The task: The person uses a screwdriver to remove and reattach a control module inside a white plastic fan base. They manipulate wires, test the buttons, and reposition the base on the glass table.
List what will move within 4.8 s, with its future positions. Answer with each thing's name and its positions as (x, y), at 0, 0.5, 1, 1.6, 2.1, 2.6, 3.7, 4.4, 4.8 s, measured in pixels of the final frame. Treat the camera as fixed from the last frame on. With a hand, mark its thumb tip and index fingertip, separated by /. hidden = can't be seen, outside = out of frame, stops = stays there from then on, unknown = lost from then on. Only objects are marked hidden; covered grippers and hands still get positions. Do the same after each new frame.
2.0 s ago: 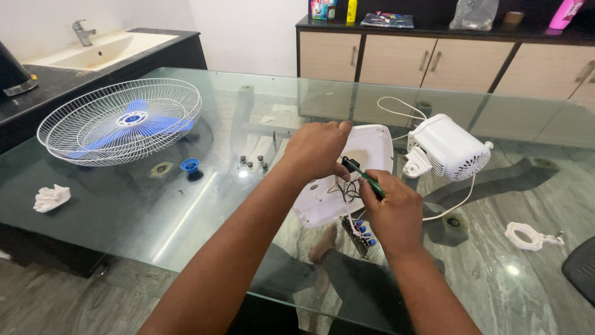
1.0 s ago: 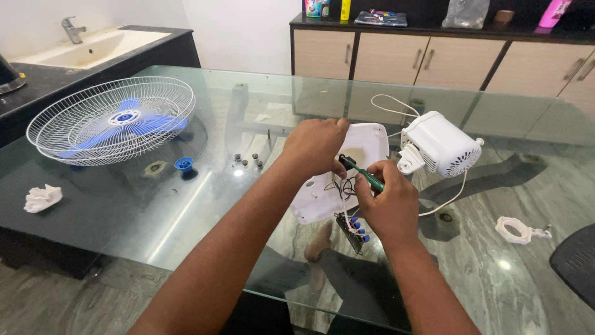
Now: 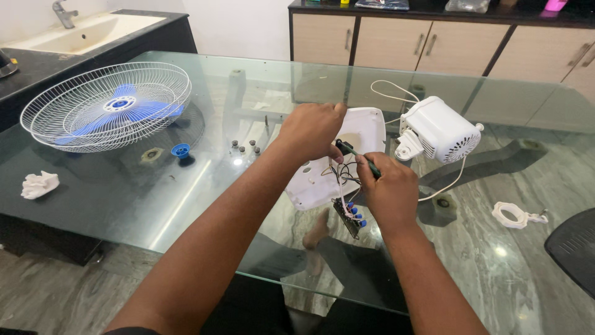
green-handled screwdriver: (366, 163) (367, 164) (365, 162) (378, 163) stops
left hand: (339, 165)/(333, 119) (340, 165)/(333, 119) (345, 167)/(339, 120) (354, 170)/(335, 124) (358, 168)/(333, 127) (359, 165)/(336, 126) (344, 159)/(336, 124) stops

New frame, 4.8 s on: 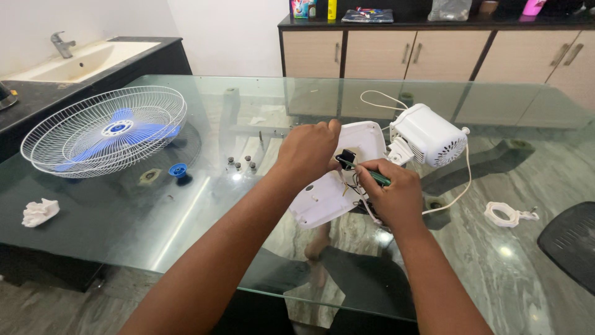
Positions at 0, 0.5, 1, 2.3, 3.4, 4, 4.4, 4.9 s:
white plastic fan base: (335, 173) (329, 164) (316, 150) (328, 152) (327, 154) (323, 151) (333, 142) (328, 146)
green-handled screwdriver: (373, 174) (448, 153) (407, 165) (409, 221) (421, 211) stops
black switch module with blue buttons: (365, 208) (365, 208) (365, 208) (365, 208) (343, 171) (295, 154) (312, 138) (334, 157)
left hand: (337, 169)/(326, 137) (323, 157)/(308, 126) (294, 130)/(289, 132) (308, 155)/(306, 145) (307, 150)/(294, 130) (300, 146)/(291, 132) (343, 167)/(334, 143) (340, 177)/(345, 166)
right hand: (358, 168)/(361, 166) (435, 147)/(428, 135) (388, 164)/(390, 169) (391, 222)/(411, 215) (372, 199)/(378, 189) (369, 187)/(363, 180) (379, 170)/(371, 167) (370, 173)/(366, 164)

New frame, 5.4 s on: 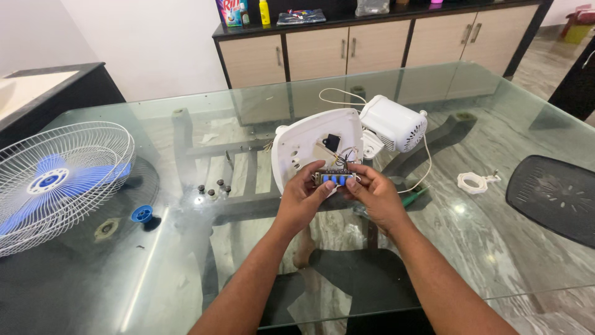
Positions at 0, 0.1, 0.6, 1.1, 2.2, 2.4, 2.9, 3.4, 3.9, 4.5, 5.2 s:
left hand: (330, 185)/(325, 164) (331, 187)/(323, 164) (327, 189)/(322, 166) (331, 192)/(326, 166) (325, 191)/(323, 173) (328, 192)/(324, 172) (327, 192)/(322, 171) (323, 188)/(324, 169) (326, 195)/(326, 173) (328, 194)/(326, 171) (318, 183)/(318, 173)
right hand: (349, 181)/(347, 168) (348, 184)/(346, 168) (338, 193)/(342, 172) (339, 189)/(344, 175) (338, 196)/(342, 174) (337, 198)/(342, 176) (336, 197)/(339, 176) (341, 198)/(339, 175) (338, 196)/(343, 182) (336, 195)/(342, 179) (330, 200)/(342, 179)

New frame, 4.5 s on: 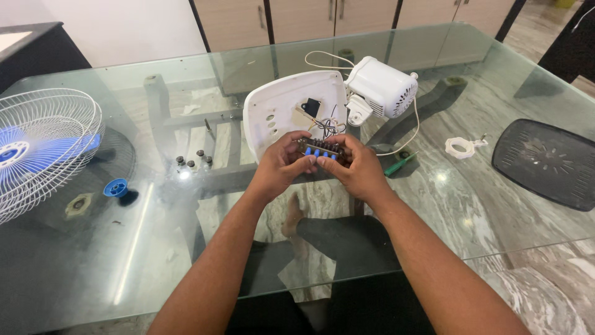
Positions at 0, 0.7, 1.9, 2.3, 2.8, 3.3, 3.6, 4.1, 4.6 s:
black switch module with blue buttons: (320, 149) (318, 148) (321, 158) (313, 141) (308, 142) (303, 149) (292, 130) (284, 130) (285, 133)
left hand: (312, 159)/(311, 135) (301, 148)/(302, 138) (321, 165)/(318, 157) (314, 155)/(307, 137) (306, 155)/(302, 131) (241, 118)/(220, 105) (266, 125)/(267, 117) (272, 151)/(271, 131) (274, 153)/(275, 136)
right hand: (321, 161)/(327, 144) (314, 165)/(327, 144) (328, 147)/(336, 129) (318, 149)/(335, 132) (318, 152)/(320, 136) (313, 153)/(311, 149) (300, 135)/(300, 128) (294, 132)/(293, 118) (294, 134)/(293, 123)

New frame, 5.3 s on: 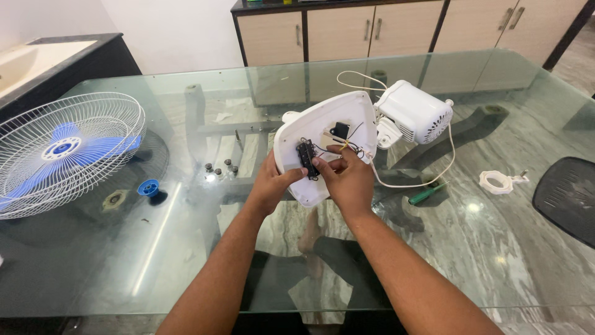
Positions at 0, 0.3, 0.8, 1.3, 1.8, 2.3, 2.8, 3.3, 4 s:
left hand: (304, 171)/(300, 149) (300, 160)/(297, 154) (298, 159)/(291, 151) (299, 159)/(290, 152) (298, 163)/(292, 151) (297, 164)/(293, 154) (294, 170)/(293, 153) (296, 172)/(296, 153) (287, 179)/(292, 161)
right hand: (316, 161)/(328, 149) (312, 167)/(323, 151) (313, 176)/(320, 149) (312, 181)/(322, 153) (310, 181)/(317, 160) (308, 185)/(306, 139) stops

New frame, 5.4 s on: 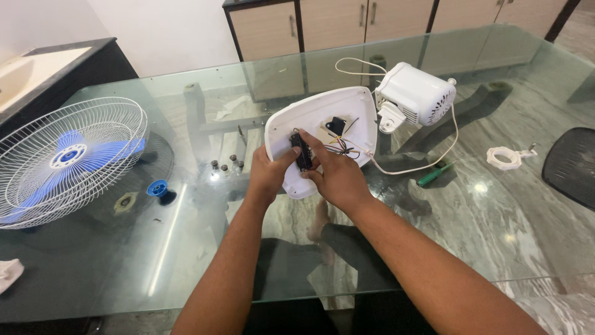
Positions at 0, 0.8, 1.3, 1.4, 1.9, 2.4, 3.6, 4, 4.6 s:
white plastic fan base: (321, 139) (321, 137) (322, 135) (324, 135) (321, 129) (329, 126) (329, 140) stops
black switch module with blue buttons: (301, 151) (301, 151) (305, 147) (307, 147) (326, 144) (327, 145) (341, 139) stops
left hand: (297, 153)/(295, 145) (293, 157)/(293, 145) (290, 153)/(298, 141) (279, 143)/(299, 138) (306, 157)/(312, 135) (319, 168)/(319, 133) (330, 177)/(338, 150) (335, 180)/(338, 149) (343, 185)/(340, 147)
right hand: (303, 178)/(303, 131) (305, 177)/(302, 131) (310, 172)/(305, 132) (312, 171)/(309, 131) (291, 175)/(328, 136) (334, 145)/(342, 139) (351, 141)/(347, 141) stops

